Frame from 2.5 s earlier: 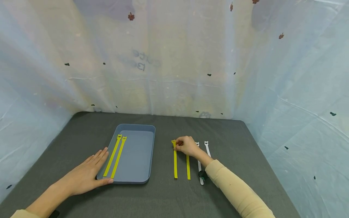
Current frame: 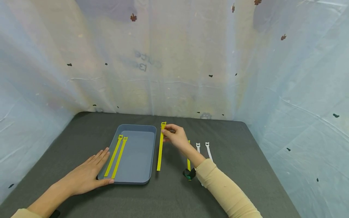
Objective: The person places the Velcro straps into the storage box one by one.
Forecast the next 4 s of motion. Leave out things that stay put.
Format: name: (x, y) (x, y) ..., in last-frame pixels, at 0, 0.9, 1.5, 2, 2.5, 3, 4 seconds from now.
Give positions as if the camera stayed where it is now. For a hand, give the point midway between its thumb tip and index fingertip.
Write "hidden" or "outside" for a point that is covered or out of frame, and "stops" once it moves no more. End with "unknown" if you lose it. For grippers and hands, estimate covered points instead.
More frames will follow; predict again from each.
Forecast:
yellow Velcro strap: (161, 147) (146, 147) (135, 150) (128, 153) (124, 157) (124, 159) hidden
right hand: (159, 130) (145, 130) (135, 133) (128, 137) (124, 141) (124, 143) unknown

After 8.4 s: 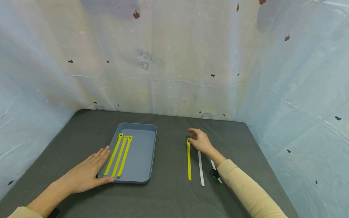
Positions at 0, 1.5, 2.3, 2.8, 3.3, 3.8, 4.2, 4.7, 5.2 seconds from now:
yellow Velcro strap: (189, 160) (189, 160) (189, 161) (189, 160) (190, 161) (187, 159) (182, 156) (171, 153) (162, 150)
right hand: (186, 135) (186, 146) (186, 146) (184, 145) (182, 145) (181, 142) (177, 138) (169, 134) (160, 132)

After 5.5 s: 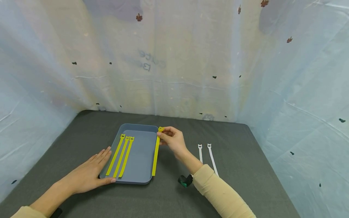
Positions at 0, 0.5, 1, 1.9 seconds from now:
yellow Velcro strap: (156, 151) (147, 153) (138, 155) hidden
right hand: (156, 133) (147, 135) (139, 138) unknown

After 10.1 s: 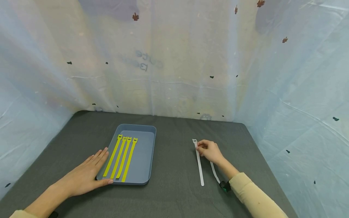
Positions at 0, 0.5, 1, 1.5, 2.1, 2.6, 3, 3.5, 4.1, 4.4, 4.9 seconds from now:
white Velcro strap: (199, 162) (197, 160) (194, 158) (187, 155) (177, 152) (166, 151) (157, 151) (145, 153) (138, 157) (136, 159) (136, 160)
right hand: (195, 148) (193, 144) (191, 140) (185, 137) (174, 133) (164, 132) (154, 132) (144, 135) (137, 141) (136, 143) (136, 144)

